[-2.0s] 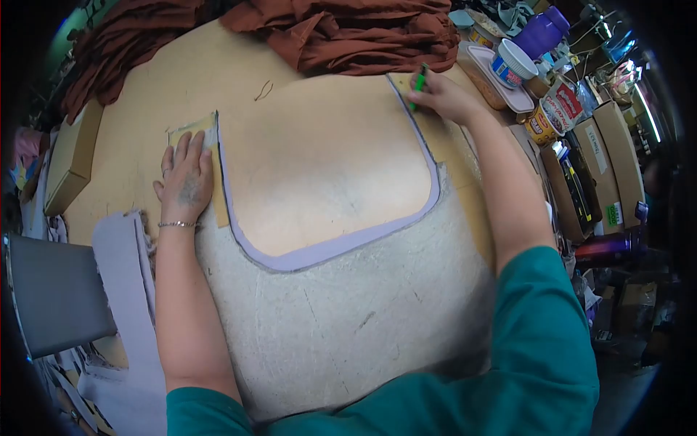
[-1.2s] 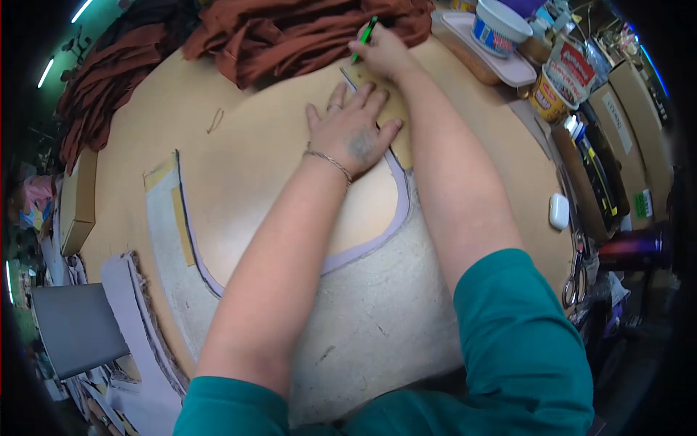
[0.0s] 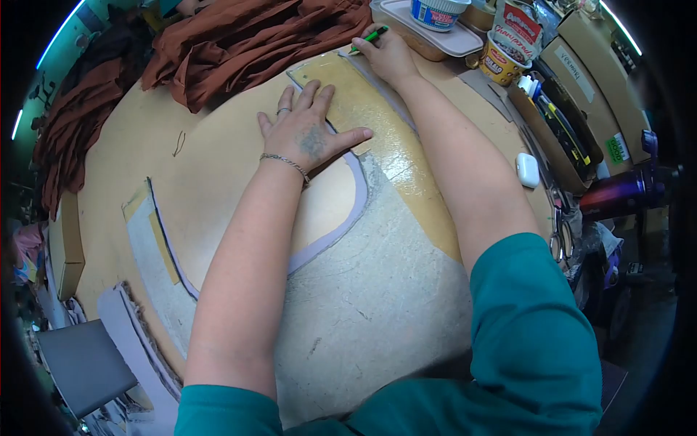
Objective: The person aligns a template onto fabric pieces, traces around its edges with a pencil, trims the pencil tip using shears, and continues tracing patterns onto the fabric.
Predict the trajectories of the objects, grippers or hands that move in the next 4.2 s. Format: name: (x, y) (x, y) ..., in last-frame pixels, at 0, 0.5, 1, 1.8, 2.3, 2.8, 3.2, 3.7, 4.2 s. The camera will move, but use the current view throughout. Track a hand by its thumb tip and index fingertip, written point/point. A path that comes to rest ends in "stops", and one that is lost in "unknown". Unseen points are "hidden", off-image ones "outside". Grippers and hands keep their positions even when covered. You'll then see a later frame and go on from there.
bag-shaped cardboard template: (359, 300) (359, 300) (359, 300) (359, 300) (363, 343) (378, 393) (456, 386) (665, 149) (625, 88)
green pencil: (368, 40) (452, 146) (489, 168) (500, 226) (527, 254) (541, 288) (625, 319) hidden hidden
lavender fabric piece: (327, 242) (327, 242) (327, 242) (327, 242) (327, 242) (327, 242) (327, 242) (327, 242) (325, 272)
left hand: (369, 140)/(326, 88) (365, 137)/(325, 87) (365, 139)/(325, 88) (363, 139)/(326, 86) (188, 311)/(164, 290) (184, 412)/(193, 400) outside/(205, 408) (249, 410)/(198, 405) (251, 408)/(208, 400)
right hand: (353, 41)/(362, 38) (434, 149)/(441, 146) (475, 165)/(479, 157) (481, 224)/(484, 215) (525, 258)/(522, 247) (523, 307)/(521, 293) (609, 329)/(618, 299) unknown

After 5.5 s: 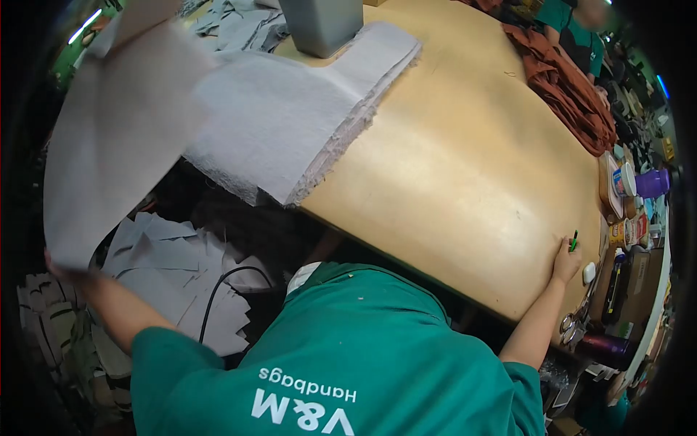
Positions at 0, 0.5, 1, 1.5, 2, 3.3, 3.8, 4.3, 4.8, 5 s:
green pencil: (573, 242) (577, 254) (577, 256) (548, 277) (513, 258) (516, 286) (520, 298) (521, 308) (521, 313) (519, 315)
black thread snips: hidden hidden hidden hidden hidden (532, 308) (530, 318) (533, 329) stops
left hand: (54, 233)/(64, 217) (132, 255)/(129, 262) (90, 186)/(81, 189) (417, 154)/(412, 135) (519, 251)/(521, 260) (518, 285)/(525, 283) (522, 297)/(528, 296) (521, 307)/(528, 306) (520, 315)/(526, 314) (519, 314)/(524, 313)
right hand: (567, 236)/(568, 243) (589, 256)/(579, 240) (583, 250)/(576, 244) (547, 273)/(547, 271) (531, 290)/(552, 283) (526, 312)/(534, 302) (524, 323)/(533, 314) (526, 334)/(536, 326) stops

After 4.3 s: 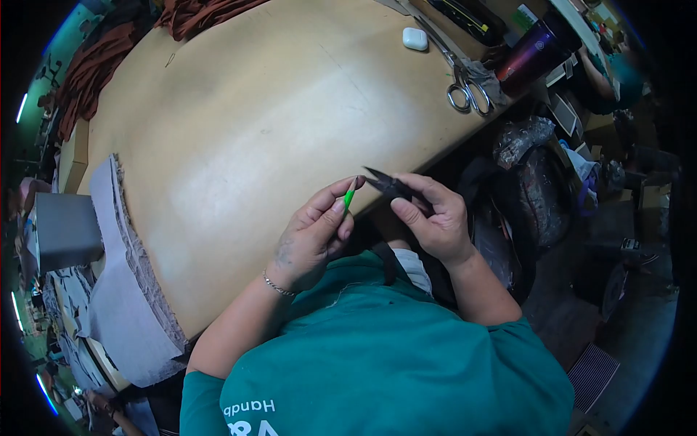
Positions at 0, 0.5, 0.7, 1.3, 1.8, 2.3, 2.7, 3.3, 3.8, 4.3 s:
green pencil: (348, 197) (355, 200) (359, 201) (373, 208) (372, 204) (374, 207) (376, 206) (379, 210) (375, 210) (347, 191)
black thread snips: (394, 189) (407, 188) (402, 192) (418, 187) (418, 194) (423, 192) (424, 200) (426, 203) (460, 169) hidden
left hand: (342, 201)/(359, 180) (353, 207)/(370, 186) (354, 206)/(369, 187) (374, 214)/(392, 195) (379, 211)/(392, 191) (382, 212)/(392, 192) (389, 213)/(394, 191) (395, 219)/(397, 196) (391, 220)/(397, 197) (332, 208)/(340, 197)
right hand: (394, 204)/(396, 180) (408, 206)/(410, 181) (403, 206)/(406, 181) (420, 201)/(427, 179) (422, 204)/(427, 183) (424, 206)/(430, 183) (424, 217)/(430, 191) (427, 222)/(433, 194) (457, 178)/(460, 165) (460, 51)/(470, 39)

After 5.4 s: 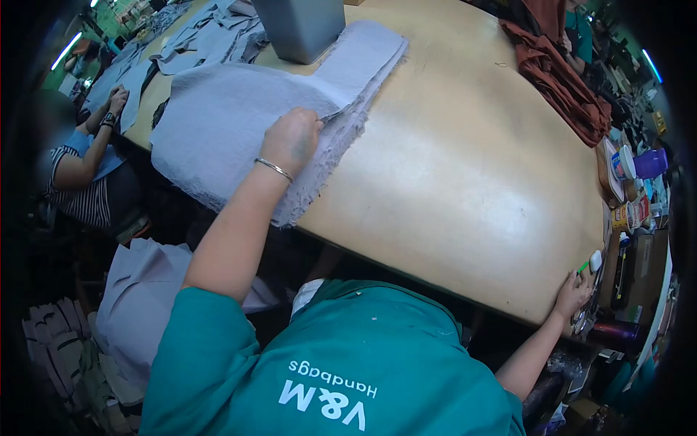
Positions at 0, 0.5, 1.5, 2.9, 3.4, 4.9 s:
lavender fabric piece: (240, 120) (227, 111) (478, 229) hidden (485, 175) (497, 146)
left hand: (322, 126)/(312, 126) (315, 113)/(289, 117) (462, 205)/(442, 178) unknown
right hand: (575, 272)/(583, 273) (576, 271)/(584, 275) (561, 270)/(563, 265) unknown

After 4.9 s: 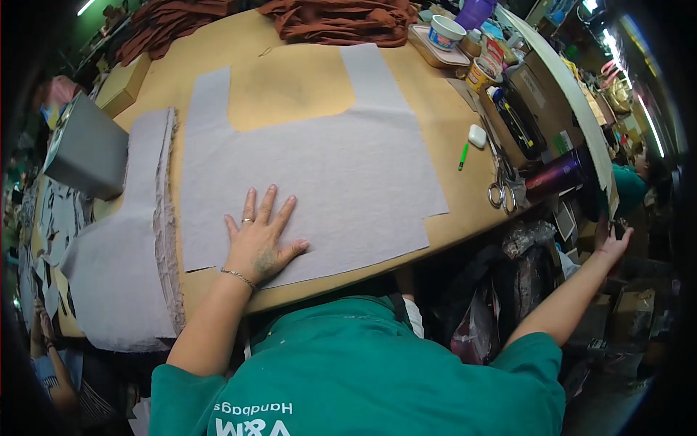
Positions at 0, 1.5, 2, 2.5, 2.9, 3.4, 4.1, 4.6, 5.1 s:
bag-shaped cardboard template: (575, 104) (301, 206) (302, 204) (310, 201) (304, 201) (303, 198) (302, 202) (318, 210) (316, 202)
left hand: (305, 245)/(289, 201) (184, 203)/(179, 189) (201, 198)/(179, 184) (209, 205)/(179, 191) (197, 205)/(181, 198) (201, 207)/(186, 201) (203, 219)/(188, 204) (206, 218)/(185, 195) (206, 219)/(185, 192)
right hand: (629, 228)/(613, 223) (427, 162)/(425, 147) (417, 155)/(426, 142) (415, 158)/(427, 145) (419, 157)/(429, 154) (426, 152)/(435, 147) (424, 153)/(432, 143) (420, 159)/(429, 144) (430, 156)/(442, 147)

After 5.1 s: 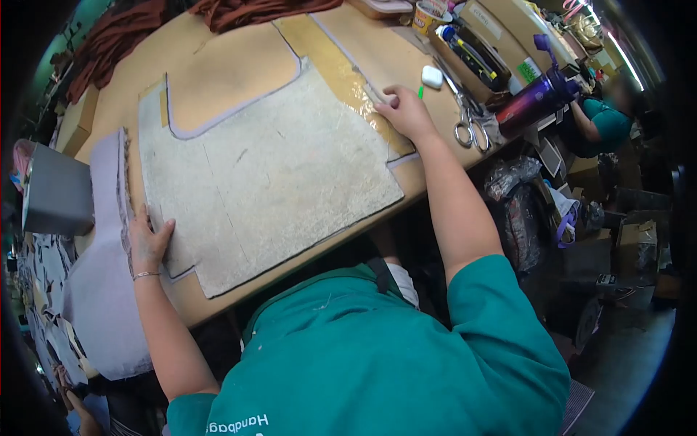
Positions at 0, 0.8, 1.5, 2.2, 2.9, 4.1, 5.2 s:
bag-shaped cardboard template: (272, 180) (261, 171) stops
green pencil: (420, 93) (371, 95) (166, 264) (181, 255) (332, 159) (468, 138) (143, 260)
left hand: (169, 224)/(145, 204) (171, 247)/(152, 212) (170, 269)/(147, 217) (171, 272)/(147, 216) (190, 248)/(164, 202) (382, 235)/(376, 178) (213, 189)/(200, 163)
right hand: (379, 106)/(392, 94) (369, 103)/(365, 81) (165, 277)/(168, 270) (178, 268)/(181, 262) (320, 162)/(327, 157) (454, 134)/(456, 133) (151, 271)/(151, 260)

